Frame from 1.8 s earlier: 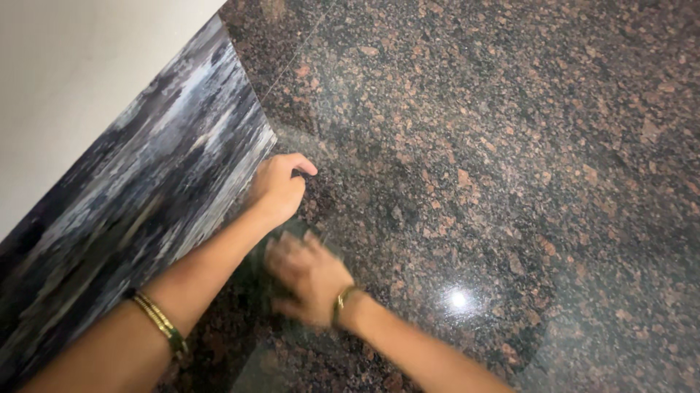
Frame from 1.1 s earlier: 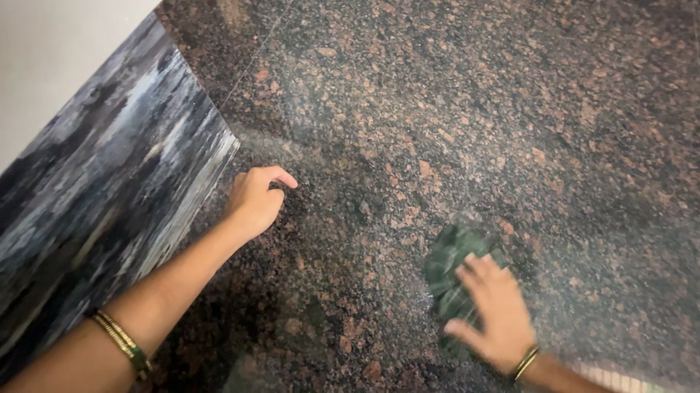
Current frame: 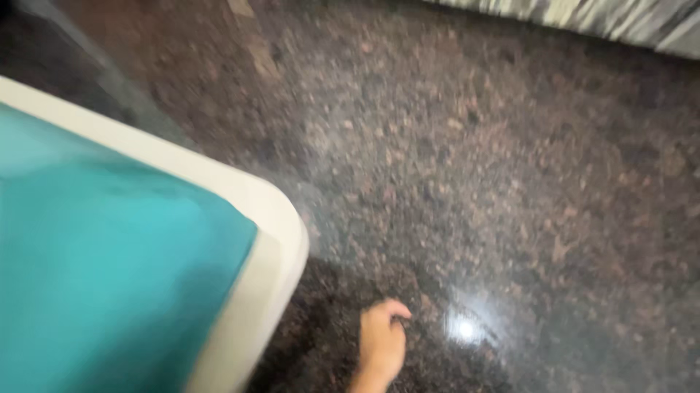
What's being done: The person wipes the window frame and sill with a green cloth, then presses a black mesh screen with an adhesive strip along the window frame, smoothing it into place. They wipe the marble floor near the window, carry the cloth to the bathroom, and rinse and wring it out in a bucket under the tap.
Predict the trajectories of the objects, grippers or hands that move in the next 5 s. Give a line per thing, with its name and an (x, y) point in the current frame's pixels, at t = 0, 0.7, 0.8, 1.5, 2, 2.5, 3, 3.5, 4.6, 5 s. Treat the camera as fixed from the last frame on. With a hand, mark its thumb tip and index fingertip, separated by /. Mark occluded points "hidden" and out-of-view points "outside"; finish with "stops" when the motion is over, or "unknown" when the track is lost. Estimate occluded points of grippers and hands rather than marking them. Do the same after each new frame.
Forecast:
green checked cloth: (401, 332) outside (687, 91) outside outside outside outside outside outside outside
left hand: (394, 324)/(405, 317) (582, 169)/(572, 183) outside outside outside outside outside outside outside outside
right hand: (414, 354)/(428, 337) outside/(660, 220) outside/(633, 112) outside outside outside outside outside outside outside

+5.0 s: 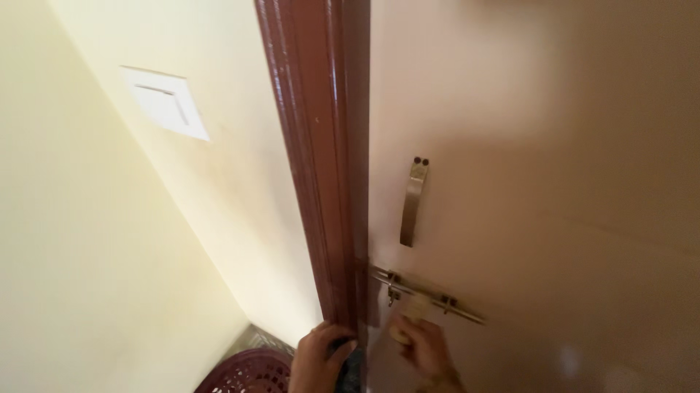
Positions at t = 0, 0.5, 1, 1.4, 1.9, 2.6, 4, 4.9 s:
green checked cloth: (348, 371) (373, 355) (279, 265) (263, 246) (347, 354) (525, 351) (376, 181) (376, 185)
cream door with brass latch: (514, 229) (534, 218) (520, 141) (520, 141) (520, 141) (520, 141) hidden hidden
left hand: (351, 341)/(349, 332) (359, 325)/(361, 294) (262, 192)/(203, 135) (257, 179)/(212, 124) (362, 340)/(355, 332) (505, 332)/(489, 306) (378, 160)/(375, 157) (374, 164)/(371, 164)
right hand: (401, 315)/(398, 335) (436, 299)/(440, 317) (415, 202)/(419, 196) (415, 194)/(421, 190) (479, 288)/(476, 282) (560, 327)/(559, 317) (379, 109)/(386, 103) (363, 111)/(361, 102)

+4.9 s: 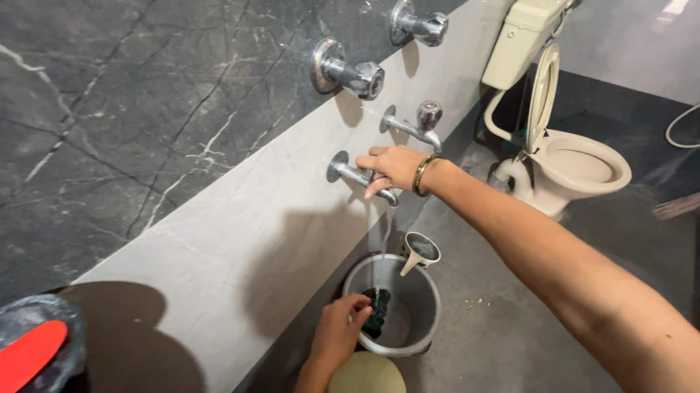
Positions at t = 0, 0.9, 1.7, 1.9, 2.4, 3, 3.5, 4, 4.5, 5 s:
white spotted plastic mug: (420, 251) (420, 251) (486, 295) (435, 297) (302, 300) hidden outside outside outside outside
left hand: (370, 309)/(367, 300) (363, 347)/(362, 329) (357, 349)/(353, 340) (335, 335)/(330, 326) (243, 384)/(231, 369) outside outside outside (365, 368)/(338, 342) (386, 366)/(351, 325)
right hand: (364, 198)/(365, 170) (428, 301)/(428, 285) (490, 308)/(499, 298) (455, 299)/(454, 283) (399, 326)/(388, 284) unknown

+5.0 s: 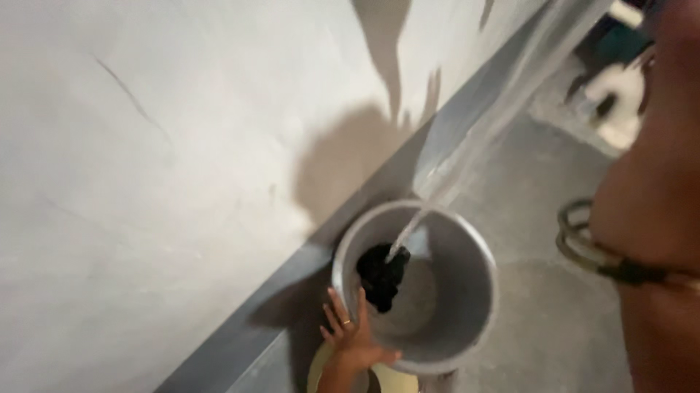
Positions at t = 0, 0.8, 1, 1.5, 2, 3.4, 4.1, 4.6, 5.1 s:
left hand: (397, 354)/(352, 289) (465, 141)/outside unknown
right hand: (580, 61)/(596, 19) outside outside outside outside outside outside outside outside

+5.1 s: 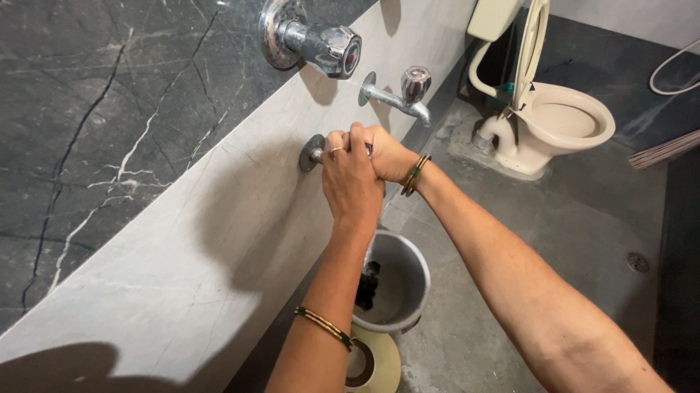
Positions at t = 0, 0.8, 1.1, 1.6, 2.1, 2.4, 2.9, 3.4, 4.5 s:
chrome tap knob: (366, 148) (367, 146) (367, 145) (364, 147) (361, 148) (360, 149) (361, 148) (358, 149) (343, 157)
left hand: (371, 178)/(358, 127) (376, 170)/(351, 129) (375, 170)/(353, 127) (369, 168)/(351, 127) (364, 169)/(348, 130) (364, 170)/(348, 130) (363, 171)/(349, 129) (362, 173)/(347, 131) (365, 196)/(326, 125)

